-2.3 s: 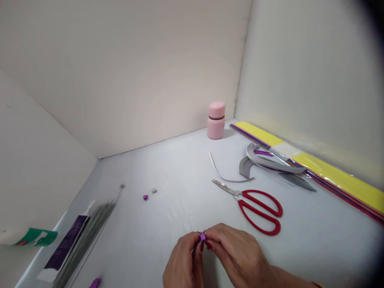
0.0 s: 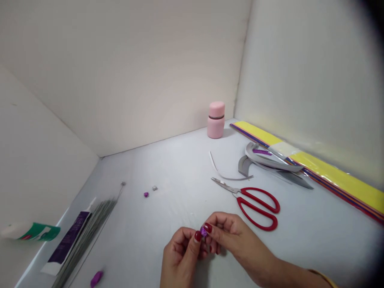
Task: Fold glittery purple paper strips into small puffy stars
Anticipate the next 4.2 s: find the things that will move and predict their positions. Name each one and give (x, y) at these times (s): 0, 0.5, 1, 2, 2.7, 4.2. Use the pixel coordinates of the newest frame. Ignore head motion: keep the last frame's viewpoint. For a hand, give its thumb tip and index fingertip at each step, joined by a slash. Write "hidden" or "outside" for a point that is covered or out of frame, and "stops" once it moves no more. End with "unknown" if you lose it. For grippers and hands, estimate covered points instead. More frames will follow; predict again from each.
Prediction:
small purple paper star: (203, 231) (202, 231) (203, 233) (203, 240) (204, 236) (203, 242)
left hand: (201, 232)/(204, 241) (198, 239)/(204, 232) (201, 241)/(204, 233) (200, 246)/(204, 249) (202, 242)/(203, 234) (197, 248)/(202, 248)
right hand: (203, 225)/(205, 238) (203, 229)/(201, 235) (203, 230)/(202, 239) (208, 242)/(203, 253) (208, 238)/(203, 239) (212, 245)/(203, 251)

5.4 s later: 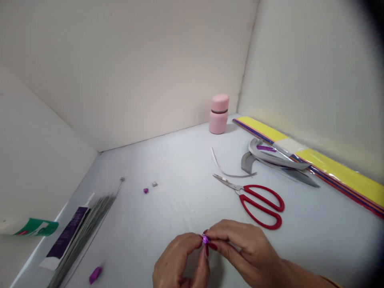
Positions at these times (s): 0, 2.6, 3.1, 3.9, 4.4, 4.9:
right hand: (214, 241)/(204, 242) (212, 246)/(200, 245) (213, 244)/(205, 246) (205, 241)/(202, 241) (208, 245)/(208, 251) (207, 240)/(207, 248)

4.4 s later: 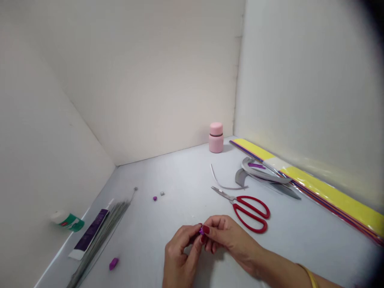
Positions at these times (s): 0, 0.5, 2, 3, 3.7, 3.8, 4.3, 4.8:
small purple paper star: (202, 230) (202, 233) (203, 229) (154, 208) (152, 205) (152, 205) hidden hidden
left hand: (202, 238)/(206, 227) (200, 237)/(204, 230) (199, 232)/(204, 225) (156, 208)/(158, 206) (150, 211)/(153, 208) (150, 210)/(152, 208) (152, 205)/(153, 200) (155, 195)/(156, 193)
right hand: (202, 228)/(203, 237) (202, 226)/(203, 235) (202, 220)/(201, 240) (199, 221)/(201, 243) (199, 222)/(201, 244) stops

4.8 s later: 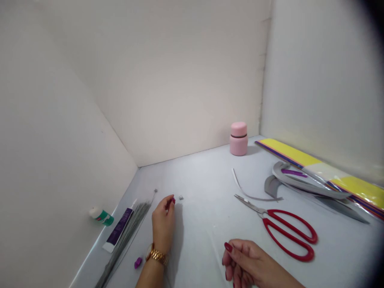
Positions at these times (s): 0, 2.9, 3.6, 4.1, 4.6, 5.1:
glittery purple paper strip: (245, 194) (245, 194) (246, 183) (208, 230) (217, 241) (215, 247)
glittery purple paper strip: (245, 194) (245, 194) (246, 183) (208, 230) (221, 239) (235, 242)
right hand: (223, 240)/(225, 263) (282, 196)/(279, 194) (249, 193)/(248, 195) (231, 246)/(229, 261) (227, 265)/(236, 263) (232, 243)/(239, 251)

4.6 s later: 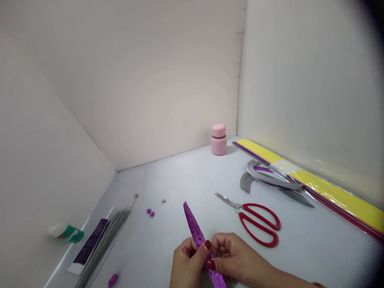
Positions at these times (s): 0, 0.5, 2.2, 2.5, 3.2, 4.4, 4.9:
glittery purple paper strip: (198, 242) (197, 247) hidden hidden (208, 222) (191, 235) (204, 261)
glittery purple paper strip: (202, 239) (214, 241) (295, 224) (280, 157) (257, 181) stops
left hand: (209, 241)/(206, 257) (198, 233)/(205, 246) unknown
right hand: (206, 265)/(215, 261) (211, 242)/(218, 248) (281, 181)/(285, 191) (283, 165)/(281, 171) (213, 196)/(207, 200) (193, 262)/(205, 267) (215, 246)/(195, 240)

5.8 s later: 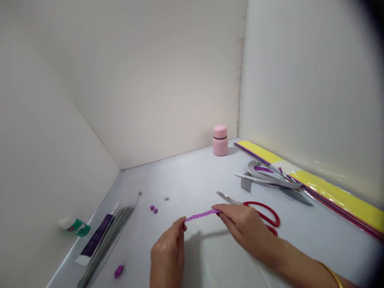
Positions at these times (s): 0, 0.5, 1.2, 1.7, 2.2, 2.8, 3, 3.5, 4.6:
glittery purple paper strip: (201, 215) (204, 230) (206, 227) (204, 231) (206, 230) (199, 228) (197, 231) (205, 235) (201, 237)
left hand: (180, 230)/(184, 218) (195, 237)/(202, 226) (203, 235)/(206, 233) (205, 234)/(204, 232) (208, 236)/(207, 232) (203, 231)/(197, 227) (200, 229)/(194, 226) (206, 235)/(202, 226) (197, 226)/(200, 241)
right hand: (220, 212)/(213, 216) (212, 229)/(207, 232) (205, 230)/(208, 237) (208, 234)/(209, 234) (210, 234)/(210, 234) (207, 234)/(207, 236) (205, 237)/(210, 244) (206, 235)/(210, 242) (208, 237)/(199, 236)

